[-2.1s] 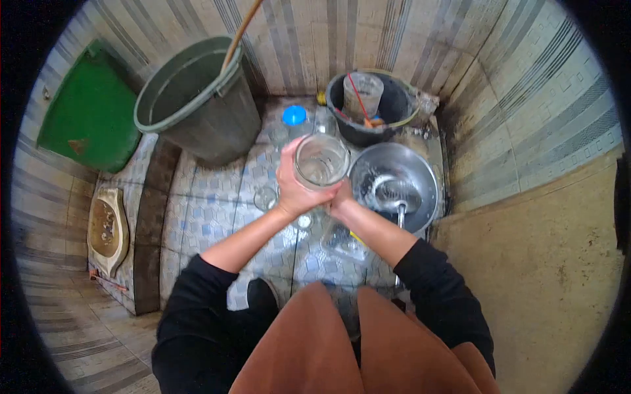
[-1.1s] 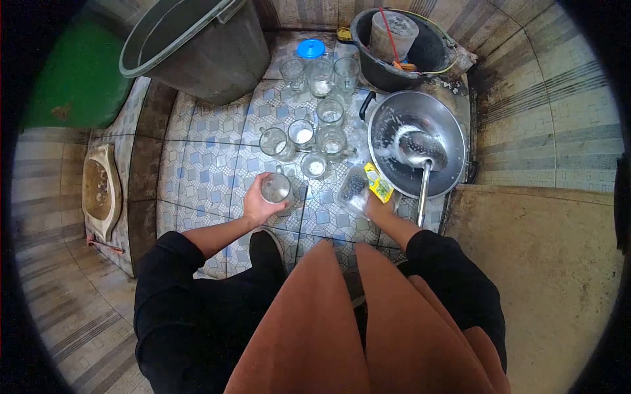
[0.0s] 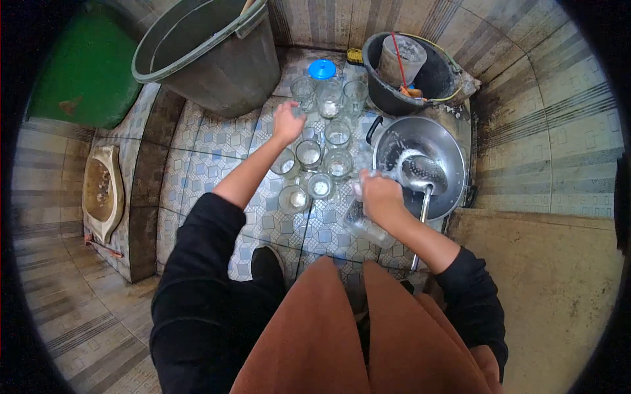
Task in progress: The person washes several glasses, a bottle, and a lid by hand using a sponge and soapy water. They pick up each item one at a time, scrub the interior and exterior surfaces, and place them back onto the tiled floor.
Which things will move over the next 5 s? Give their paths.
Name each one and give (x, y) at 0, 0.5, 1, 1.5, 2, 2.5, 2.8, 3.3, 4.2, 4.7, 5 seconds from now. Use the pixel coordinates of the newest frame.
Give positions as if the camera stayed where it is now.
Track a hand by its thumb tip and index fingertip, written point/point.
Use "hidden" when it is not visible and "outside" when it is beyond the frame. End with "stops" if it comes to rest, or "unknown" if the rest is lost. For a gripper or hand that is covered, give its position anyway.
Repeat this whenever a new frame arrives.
clear glass mug: (304, 94) (303, 96) (430, 90) (444, 122) (419, 146) (402, 142) (400, 146) (410, 164) (405, 161) (404, 143) (411, 149)
soapy sponge: (363, 183) (374, 173) (491, 119) (454, 132) (409, 130) (388, 115) (385, 120) (380, 128) (387, 132) (393, 117) (395, 123)
left hand: (305, 117)/(293, 104) (299, 100)/(294, 102) (441, 115)/(434, 112) (432, 139)/(435, 132) (392, 176)/(395, 179) (382, 90)/(356, 68) (395, 118)/(390, 109) (388, 126)/(413, 116) (384, 129)/(405, 109) (399, 114)/(387, 100) (413, 125)/(407, 104)
right hand: (368, 195)/(368, 183) (375, 175)/(385, 166) (497, 127)/(503, 119) (442, 140)/(441, 108) (390, 158)/(378, 123) (376, 136)/(372, 100) (372, 153)/(364, 114) (367, 158)/(362, 126) (379, 161)/(376, 120) (378, 146)/(376, 110) (377, 148)/(378, 116)

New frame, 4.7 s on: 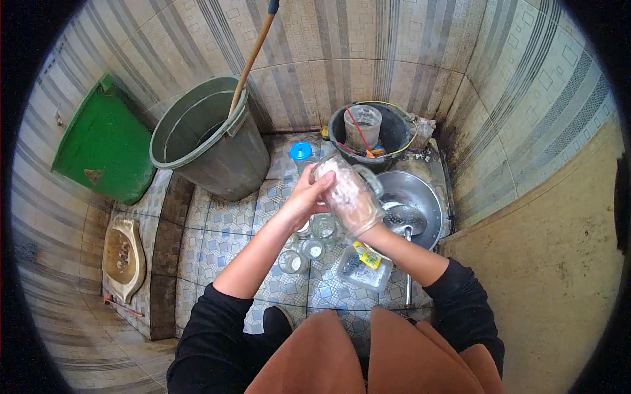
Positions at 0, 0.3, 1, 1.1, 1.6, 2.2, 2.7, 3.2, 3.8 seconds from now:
clear glass mug: (347, 195) (349, 197) (336, 194) (339, 205) (336, 175) (329, 200) (323, 190) (336, 201) (309, 185)
soapy sponge: (335, 179) (338, 183) (374, 178) (371, 176) (369, 154) (323, 179) (344, 157) (351, 157) (329, 241)
left hand: (331, 177)/(332, 168) (337, 181)/(343, 167) (298, 167)/(346, 177) (306, 183)/(352, 189) (352, 193)/(305, 148) (306, 172)/(335, 173) (292, 173)/(328, 165) (319, 177)/(351, 182) (302, 171)/(288, 169)
right hand: (329, 202)/(323, 178) (329, 203)/(326, 181) (354, 184)/(343, 181) (351, 189)/(354, 187) (357, 159)/(364, 154) (315, 183)/(325, 174) (334, 170)/(348, 163) (341, 156)/(351, 150) (332, 221)/(322, 227)

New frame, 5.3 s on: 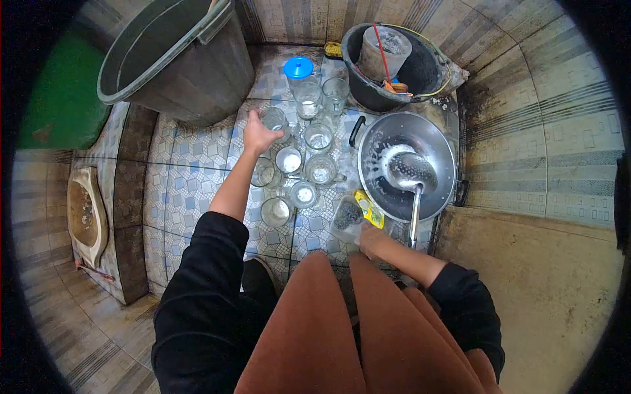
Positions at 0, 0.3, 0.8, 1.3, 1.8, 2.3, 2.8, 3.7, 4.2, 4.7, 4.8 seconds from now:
clear glass mug: (308, 98) (308, 98) (308, 101) (392, 96) (466, 101) (399, 134) (370, 113) (351, 126) (376, 138) (339, 152) (329, 161)
soapy sponge: hidden (373, 215) (377, 207) (460, 146) (537, 138) (396, 130) (357, 87) (398, 150) (352, 109) (346, 146) (356, 185)
left hand: (281, 132)/(260, 112) (316, 110)/(303, 99) (309, 98)/(316, 101) (408, 85)/(391, 82) (480, 105)/(471, 99) (400, 175)/(399, 153) (349, 165)/(347, 170) (320, 157)/(286, 142) (345, 181)/(351, 190) (324, 176)/(333, 164) (312, 178)/(315, 166)
right hand: (363, 242)/(368, 226) (383, 222)/(383, 210) (384, 212)/(391, 195) (465, 156)/(471, 143) (535, 146)/(548, 144) (378, 144)/(382, 116) (328, 120)/(317, 92) (408, 167)/(418, 144) (339, 140)/(327, 125) (347, 156)/(338, 152) (364, 204)/(370, 191)

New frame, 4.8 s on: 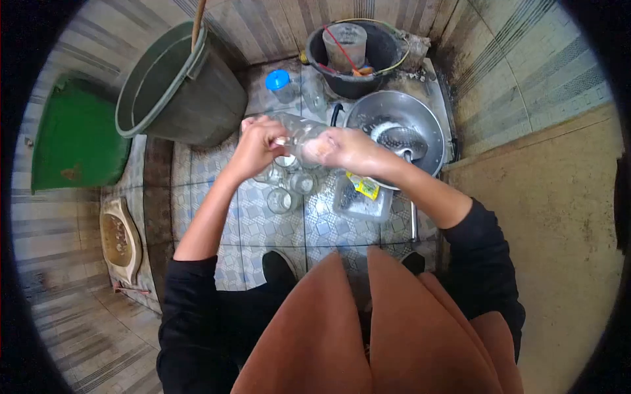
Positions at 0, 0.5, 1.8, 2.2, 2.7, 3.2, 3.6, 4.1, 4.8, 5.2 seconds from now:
clear glass mug: (294, 137) (307, 152) (295, 138) (312, 133) (314, 114) (293, 121) (301, 118) (305, 133) (304, 105) (316, 118)
soapy sponge: (315, 149) (364, 209) (319, 130) (301, 121) (302, 100) (308, 126) (300, 110) (321, 108) (297, 141) (315, 73)
left hand: (284, 154)/(282, 142) (290, 129)/(276, 144) (297, 127)/(280, 138) (317, 164)/(310, 161) (308, 157)/(305, 162) (288, 147)/(251, 138) (302, 153)/(289, 144) (312, 139)/(278, 138) (265, 97)/(276, 111) (279, 114)/(283, 124)
right hand: (323, 161)/(332, 153) (364, 210)/(368, 203) (337, 131)/(333, 121) (305, 134)/(293, 125) (302, 126)/(289, 106) (327, 135)/(319, 113) (290, 135)/(277, 108) (315, 120)/(332, 102) (284, 133)/(295, 128) (305, 69)/(311, 62)

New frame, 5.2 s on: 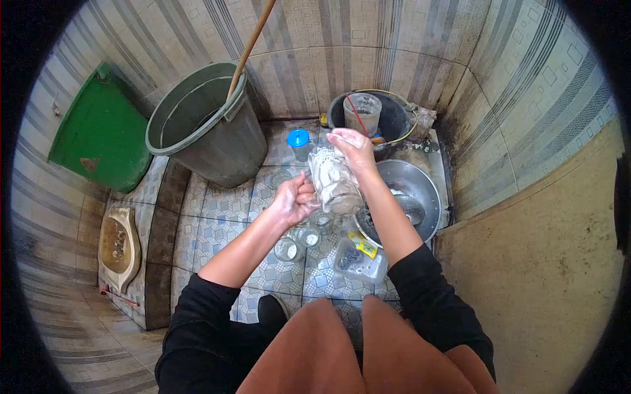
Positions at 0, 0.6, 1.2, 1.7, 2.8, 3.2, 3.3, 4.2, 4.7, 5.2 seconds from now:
clear glass mug: (333, 179) (326, 185) (297, 169) (261, 163) (257, 193) (267, 196) stops
tall clear glass mug: (326, 154) (326, 154) (326, 154) (326, 154) (326, 154) (326, 154) (326, 154) (326, 146) (399, 129) (347, 163)
soapy sponge: (337, 141) (355, 159) (321, 210) (358, 268) hidden hidden (339, 235) (367, 182) (450, 126) (355, 167)
left hand: (302, 171)/(305, 181) (320, 172)/(337, 179) (303, 159)/(284, 158) (263, 153)/(252, 145) (268, 194)/(246, 186) (276, 201)/(256, 189) (276, 193)/(257, 184) (318, 147)/(315, 153) (418, 136)/(413, 132) (347, 186)/(338, 174)
right hand: (330, 136)/(334, 130) (343, 145)/(341, 146) (326, 184)/(316, 187) (350, 265)/(361, 269) (362, 272)/(366, 260) (346, 257)/(350, 256) (342, 242)/(345, 241) (369, 187)/(371, 176) (454, 122)/(464, 122) (338, 171)/(337, 153)

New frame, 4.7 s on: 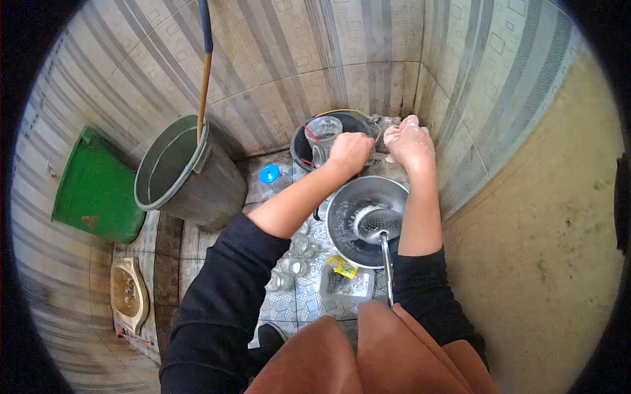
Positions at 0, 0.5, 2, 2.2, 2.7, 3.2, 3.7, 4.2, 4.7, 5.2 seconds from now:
tall clear glass mug: (340, 154) (267, 209) (240, 223) (254, 230) (254, 228) (247, 221) (242, 221) (223, 223) (269, 257) (297, 299)
soapy sponge: (393, 136) (298, 202) (245, 195) (255, 207) (271, 171) (281, 170) (265, 187) (283, 198) (312, 286) hidden
left hand: (367, 153)/(362, 150) (291, 222)/(278, 214) (232, 195)/(246, 205) (238, 200)/(253, 210) (249, 201)/(249, 217) (243, 195)/(273, 191) (255, 200)/(270, 195) (245, 213)/(237, 194) (289, 263)/(275, 232) (306, 314)/(301, 287)
right hand: (395, 131)/(410, 127) (283, 209)/(281, 192) (249, 208)/(252, 197) (249, 210)/(258, 210) (267, 186)/(271, 183) (279, 170)/(271, 167) (252, 189)/(252, 169) (278, 188)/(264, 194) (304, 275)/(308, 286) (347, 288)/(353, 277)

